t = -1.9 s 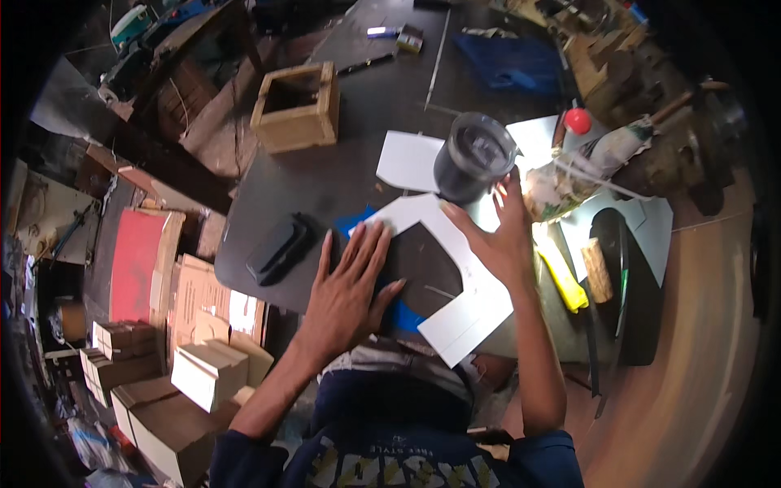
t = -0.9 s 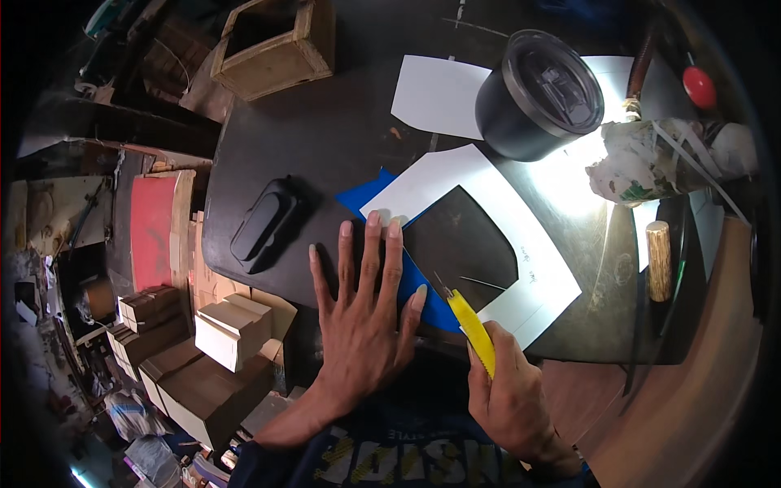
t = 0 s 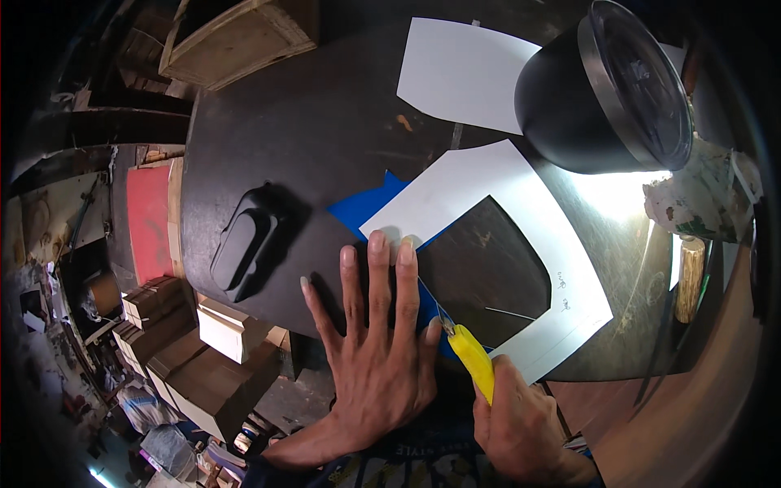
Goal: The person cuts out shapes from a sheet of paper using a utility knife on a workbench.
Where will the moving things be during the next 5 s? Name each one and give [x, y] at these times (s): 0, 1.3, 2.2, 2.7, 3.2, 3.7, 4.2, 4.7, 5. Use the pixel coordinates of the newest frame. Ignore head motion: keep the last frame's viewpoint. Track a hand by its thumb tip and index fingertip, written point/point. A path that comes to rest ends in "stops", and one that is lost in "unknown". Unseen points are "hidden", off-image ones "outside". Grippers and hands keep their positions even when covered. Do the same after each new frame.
yellow utility knife: [473, 359] [484, 374] [494, 380] [516, 374] [550, 318] [501, 359] [649, 294] [638, 314] [638, 314]
white paper template with blue tape: [547, 227] [544, 223] [544, 222] [544, 223] [519, 325] [562, 319] [528, 279] [545, 256] [533, 241]
left hand: [431, 320]/[393, 249] [429, 321]/[386, 247] [428, 319]/[387, 247] [424, 316]/[393, 241] [397, 353]/[397, 340] [420, 375]/[411, 360] [409, 338]/[394, 302] [439, 326]/[442, 281] [428, 323]/[424, 292]
right hand: [466, 397]/[491, 359] [476, 408]/[498, 373] [492, 415]/[509, 381] [519, 401]/[536, 372] [511, 318]/[545, 304] [447, 376]/[480, 351] [616, 288]/[636, 288] unknown

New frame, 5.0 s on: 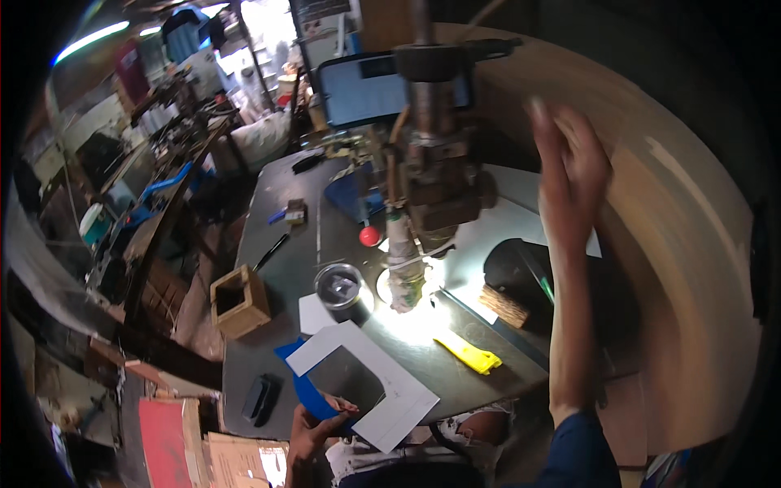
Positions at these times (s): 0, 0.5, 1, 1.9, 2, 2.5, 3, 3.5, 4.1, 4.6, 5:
black tumbler with clear lid: [343, 292] [343, 292] [343, 292] [343, 292] [343, 292] [343, 292] [343, 292] [343, 292] [353, 289] [359, 415] [364, 415]
white paper template with blue tape: [377, 361] [378, 369] [380, 369] [377, 363] [388, 361] [380, 364] [388, 362] [386, 365] [350, 380] stops
left hand: [346, 416]/[339, 403] [340, 399]/[341, 400] [343, 401]/[343, 401] [351, 405]/[353, 402] [352, 404]/[353, 401] [350, 404]/[352, 402] [350, 403]/[352, 400] [341, 397]/[352, 400] [314, 442]/[330, 443] [332, 432]/[334, 424] [330, 436]/[328, 428]
right hand: [531, 115]/[529, 102] [443, 91]/[443, 45] [444, 55]/[444, 40] [441, 47]/[464, 9] [418, 51]/[457, 11] [450, 84]/[488, 31] [479, 22]/[464, 19] [483, 83]/[498, 42] [340, 319]/[369, 255] [385, 438]/[350, 385] [393, 434]/[349, 385]

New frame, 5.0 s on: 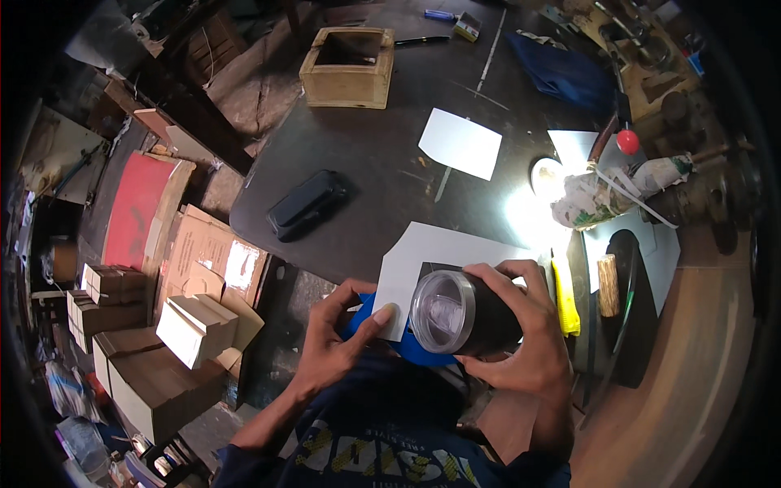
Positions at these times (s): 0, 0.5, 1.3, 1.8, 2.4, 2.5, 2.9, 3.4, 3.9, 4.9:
black tumbler with clear lid: [465, 312] [466, 302] [458, 298] [434, 299] [446, 300] [449, 300] [446, 305] [446, 305] [454, 311] [453, 310]
white paper template with blue tape: [456, 246] [451, 242] [449, 244] [449, 246] [471, 253] [473, 253] [472, 257] [474, 258] [471, 265] [469, 266]
left hand: [389, 309]/[387, 293] [387, 305]/[383, 292] [386, 302]/[390, 295] [369, 301]/[375, 282] [369, 300]/[369, 272] [370, 301]/[369, 274] [368, 303]/[368, 281] [371, 283]/[368, 281] [393, 284]/[387, 273] [399, 279]/[390, 270]
right hand: [469, 348]/[472, 264] [471, 339]/[478, 258] [456, 332]/[465, 257] [518, 287]/[548, 259] [511, 308]/[511, 273] [511, 321]/[514, 274] [496, 341]/[513, 278] [509, 319]/[513, 285] [511, 321]/[517, 289] [509, 321]/[517, 296]

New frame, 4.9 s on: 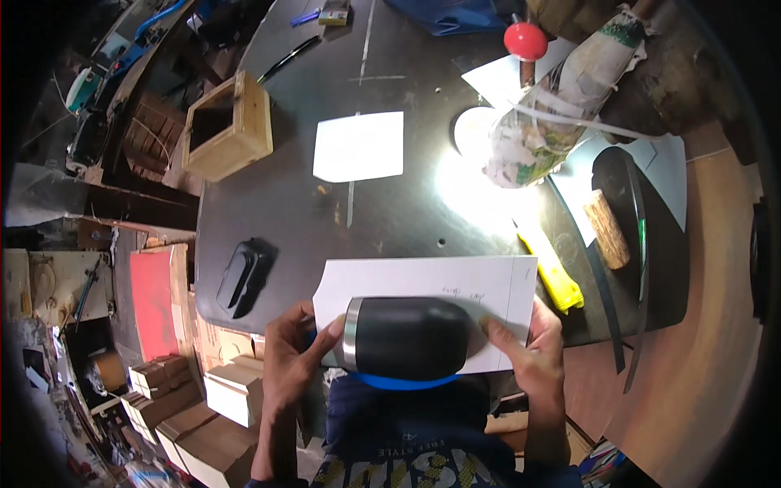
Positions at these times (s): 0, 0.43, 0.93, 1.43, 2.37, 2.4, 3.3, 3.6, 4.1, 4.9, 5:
yellow utility knife: [550, 267] [550, 267] [550, 267] [550, 267] [550, 267] [550, 267] [550, 267] [550, 267] [550, 267] [553, 286] [518, 290]
black tumbler with clear lid: [405, 337] [402, 338] [404, 341] [415, 321] [415, 349] [414, 350] [506, 303] [418, 160] [417, 146] [428, 146] [428, 146]
white paper template with blue tape: [415, 278] [412, 282] [420, 281] [433, 251] [430, 262] [428, 265] [340, 252] [362, 220] [358, 227] [332, 254] [325, 259]
left hand: [341, 322]/[336, 311] [337, 324]/[334, 317] [339, 316]/[349, 321] [348, 298]/[358, 305] [358, 319]/[346, 307] [361, 320]/[347, 308] [348, 293]/[334, 274] [303, 274]/[271, 245] [376, 292]/[364, 233] [390, 295]/[361, 242] [379, 295]/[345, 243]
right hand: [484, 322]/[490, 287] [483, 324]/[489, 290] [498, 322]/[506, 286] [515, 302]/[522, 261] [412, 368]/[420, 291] [414, 369]/[424, 290] [436, 353]/[466, 202] [367, 191]/[448, 112] [389, 200]/[454, 146] [551, 302]/[547, 287] [520, 312]/[518, 299]

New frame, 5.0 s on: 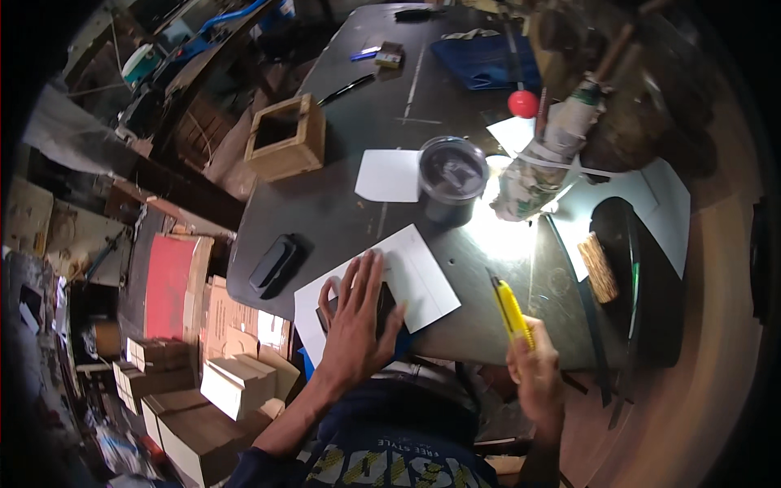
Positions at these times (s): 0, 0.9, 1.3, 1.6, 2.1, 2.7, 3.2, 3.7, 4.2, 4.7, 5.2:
yellow utility knife: [514, 314] [419, 268] [413, 270] [431, 294] [442, 321] [446, 343] [450, 361] [464, 363] [453, 329] [451, 331] [476, 384]
white paper template with blue tape: [354, 264] [347, 276] stops
left hand: [394, 302]/[373, 253] [412, 304]/[383, 254] [410, 303]/[387, 256] [408, 304]/[383, 256] [403, 303]/[379, 254] [404, 304]/[386, 257] [405, 301]/[383, 256] [406, 302]/[385, 257] [410, 301]/[388, 256] [414, 300]/[390, 259] [407, 300]/[385, 255]
right hand: [513, 331]/[514, 322] [418, 285]/[433, 280] [418, 296]/[435, 270] [434, 321]/[450, 297] [443, 346]/[459, 335] [442, 366]/[459, 356] [446, 383]/[466, 372] [454, 380]/[473, 375] [452, 349]/[473, 351] [450, 353]/[466, 350] [466, 398]/[486, 390]

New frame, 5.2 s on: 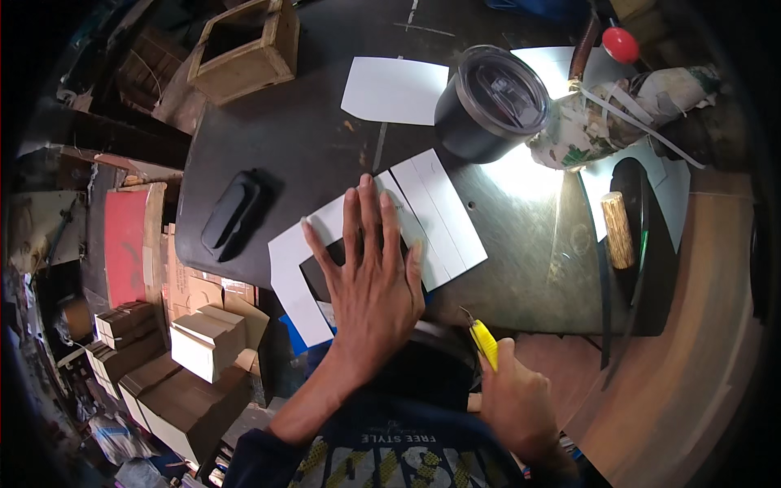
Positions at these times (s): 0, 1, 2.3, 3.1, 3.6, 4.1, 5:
yellow utility knife: [486, 344] [522, 240] [471, 329] [544, 296] [418, 242] [407, 233] [485, 344]
white paper template with blue tape: [332, 223] [333, 224] [347, 207] [402, 308] [397, 282] [397, 263] [404, 289]
wide white paper strip: [439, 217] [479, 238] hidden hidden hidden hidden hidden
small blue tape scrap: hidden [428, 263] [465, 268] hidden hidden hidden hidden
left hand: [408, 247]/[381, 190] [412, 270]/[393, 211] [422, 250]/[409, 191] [387, 273]/[403, 229] [391, 257]/[361, 200] [395, 259]/[366, 204] [382, 255]/[358, 201]
right hand: [476, 360]/[498, 352] [487, 271]/[528, 256] [467, 351]/[485, 341] [498, 314]/[538, 299] [418, 266]/[436, 259] [410, 262]/[430, 243] [479, 356]/[497, 350]

